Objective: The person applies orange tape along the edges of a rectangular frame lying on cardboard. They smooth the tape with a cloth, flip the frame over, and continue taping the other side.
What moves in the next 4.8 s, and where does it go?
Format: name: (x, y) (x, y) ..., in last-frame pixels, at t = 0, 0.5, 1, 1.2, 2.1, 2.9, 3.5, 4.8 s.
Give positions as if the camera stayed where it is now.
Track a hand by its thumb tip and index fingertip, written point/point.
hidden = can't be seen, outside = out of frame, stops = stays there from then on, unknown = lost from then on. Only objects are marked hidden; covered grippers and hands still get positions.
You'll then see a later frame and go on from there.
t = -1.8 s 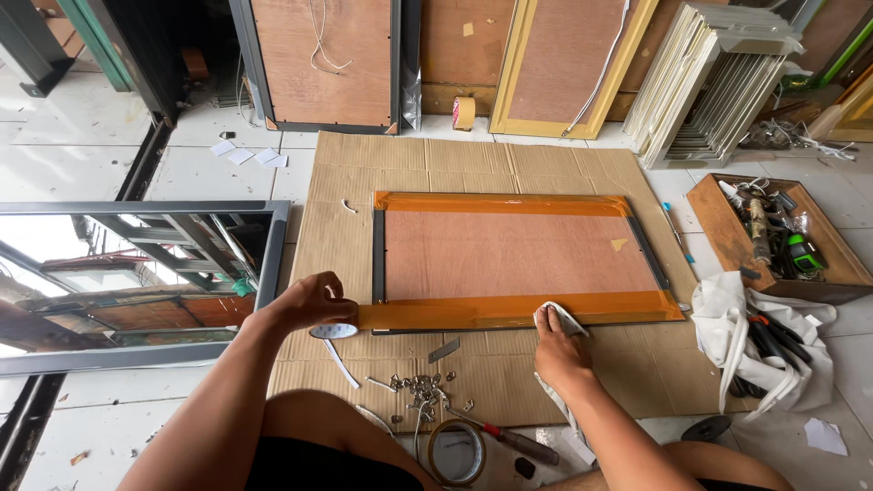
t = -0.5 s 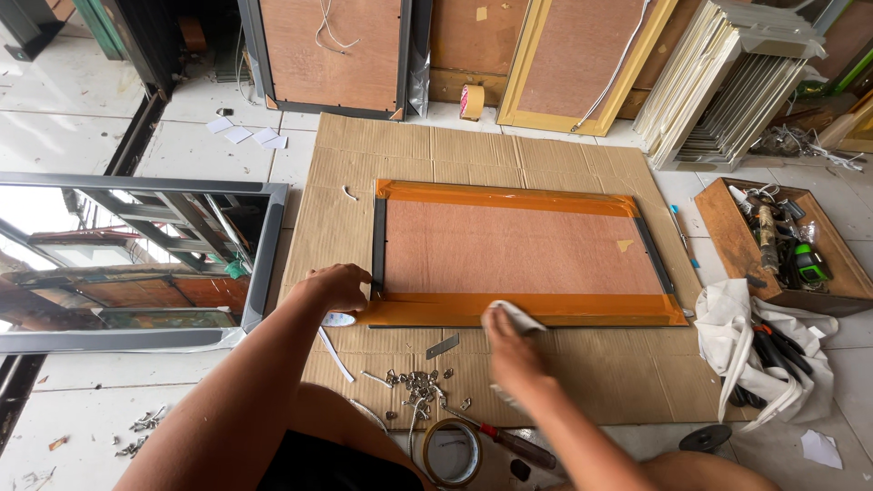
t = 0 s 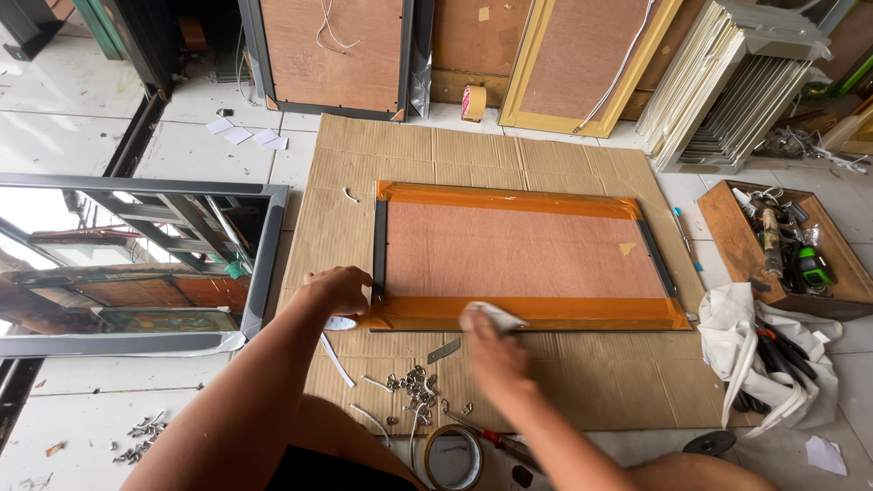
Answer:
orange tape roll with white core: (340, 321) (339, 321) (341, 321) (345, 321) (347, 318) (337, 317) (342, 317) (494, 364)
small off-white cloth: (495, 318) (447, 318) (387, 312) (387, 305) (612, 412) stops
flat grey cutter blade: (443, 351) (443, 351) (443, 351) (443, 351) (431, 358) (408, 316) (372, 305) (529, 407)
left hand: (357, 313)/(370, 285) (358, 314)/(369, 285) (359, 315)/(371, 288) (359, 312)/(374, 285) (371, 301)/(381, 273) (359, 302)/(369, 285) (359, 300)/(375, 291) (487, 386)/(498, 386)
right hand: (480, 346)/(467, 309) (443, 357)/(414, 326) (390, 349)/(364, 331) (389, 341)/(363, 315) (439, 363)/(430, 348) (408, 329)/(421, 330) (368, 307)/(376, 321) (526, 401)/(546, 417)

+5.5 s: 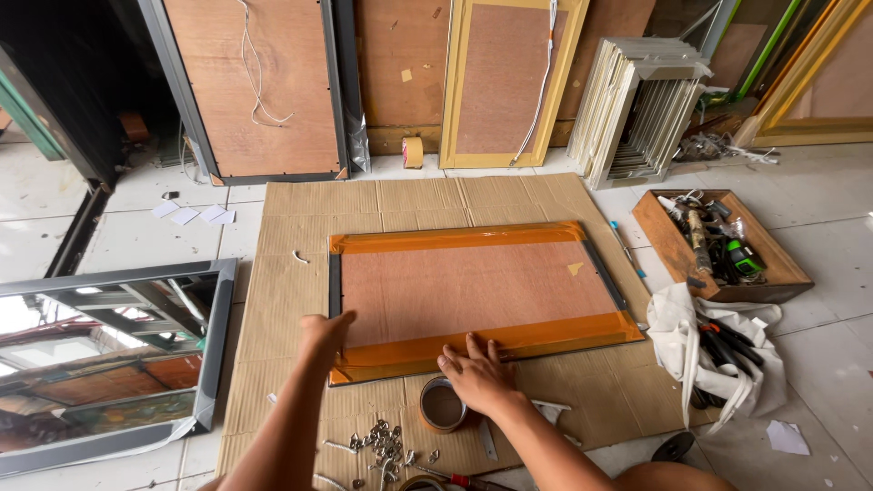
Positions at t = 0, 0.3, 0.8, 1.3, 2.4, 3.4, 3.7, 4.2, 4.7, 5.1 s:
dark rectangular frame with plywood back and orange tape: (472, 297) (468, 289) (440, 284) (509, 280) (526, 285) stops
orange tape roll with white core: (442, 404) (442, 404) (442, 404) (442, 404) (505, 382) (492, 384) (491, 378) (493, 376) stops
left hand: (355, 312)/(323, 325) (359, 280)/(345, 301) (390, 321)/(398, 331) (550, 418)/(564, 408) (498, 407)/(506, 408) (505, 411)/(498, 409) (501, 409)/(492, 402) (503, 406)/(498, 399) (507, 402)/(503, 398) (508, 400)/(502, 395)
right hand: (441, 357)/(444, 347) (503, 337)/(543, 322) (524, 286)/(525, 294) (591, 318)/(603, 332) (528, 393)/(524, 363) (514, 402)/(527, 393) (513, 396)/(519, 371) (520, 387)/(526, 353) (517, 386)/(518, 379) (523, 382)/(529, 352)

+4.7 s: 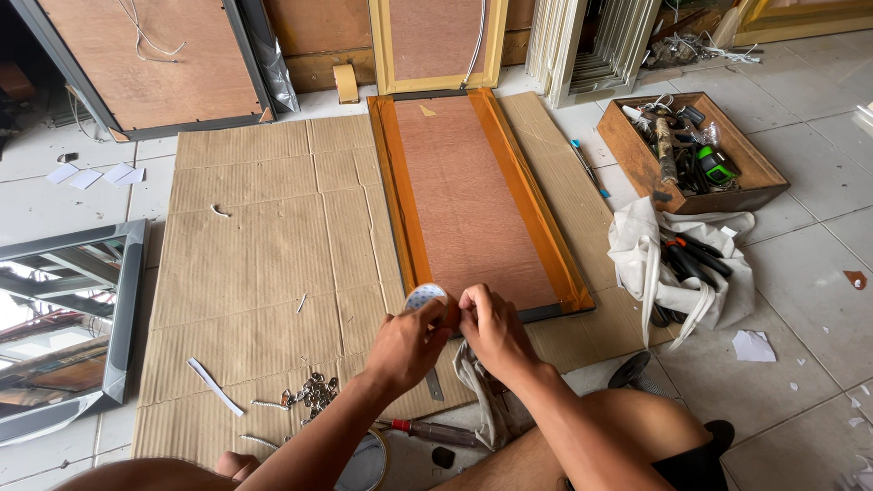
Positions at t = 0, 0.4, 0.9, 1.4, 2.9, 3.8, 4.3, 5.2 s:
orange tape roll with white core: (432, 307) (433, 302) (436, 305) (432, 305) (407, 309) stops
small off-white cloth: (483, 390) (483, 390) (483, 390) (483, 390) (483, 390) (483, 390) (482, 373) (569, 292)
left hand: (448, 333)/(443, 329) (447, 330)/(440, 326) (445, 331)/(442, 330) (445, 328)/(439, 327) (422, 323)/(417, 298) (421, 314)/(409, 289) (425, 320)/(413, 301) (430, 323)/(415, 296)
right hand: (465, 317)/(463, 308) (467, 311)/(471, 278) (471, 315)/(470, 300) (464, 313)/(459, 296) (570, 287)/(572, 286) (568, 281)/(591, 279) (475, 401)/(483, 362) (572, 310)/(570, 287)

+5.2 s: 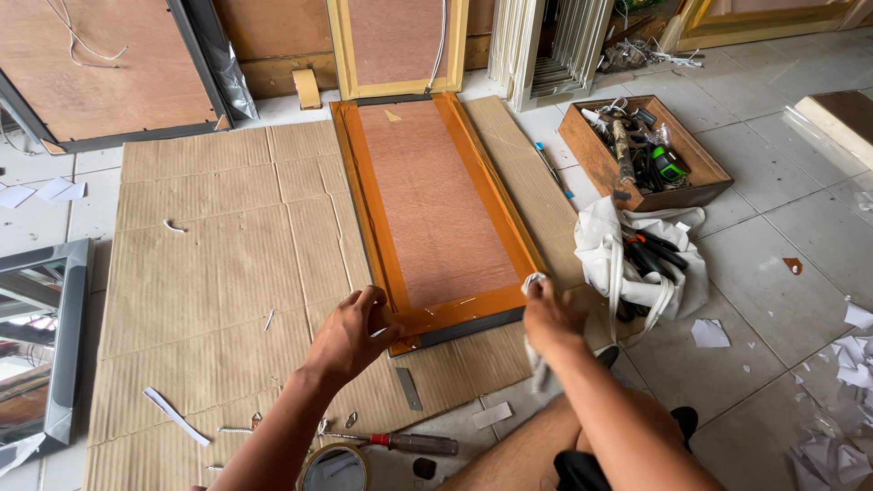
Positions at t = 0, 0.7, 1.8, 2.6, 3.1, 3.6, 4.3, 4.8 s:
orange tape roll with white core: (378, 321) (376, 320) (367, 326) (371, 323) (366, 325) (366, 328) (359, 326) (357, 332)
small off-white cloth: (535, 293) (467, 306) (402, 320) (536, 293) (401, 313) (395, 311) (484, 368) (484, 368)
flat grey cutter blade: (408, 389) (408, 389) (408, 389) (408, 389) (408, 389) (408, 389) (404, 384) (376, 333)
left hand: (399, 333)/(382, 307) (395, 331)/(380, 305) (381, 344)/(371, 319) (378, 341)/(367, 319) (367, 336)/(364, 316) (372, 337)/(368, 314) (371, 323)/(360, 322) (363, 311)/(361, 315)
right hand: (539, 310)/(536, 287) (510, 309)/(508, 298) (422, 343)/(402, 338) (540, 310)/(537, 293) (420, 358)/(380, 334) (396, 345)/(378, 337) (401, 387)/(409, 363) (380, 336)/(390, 336)

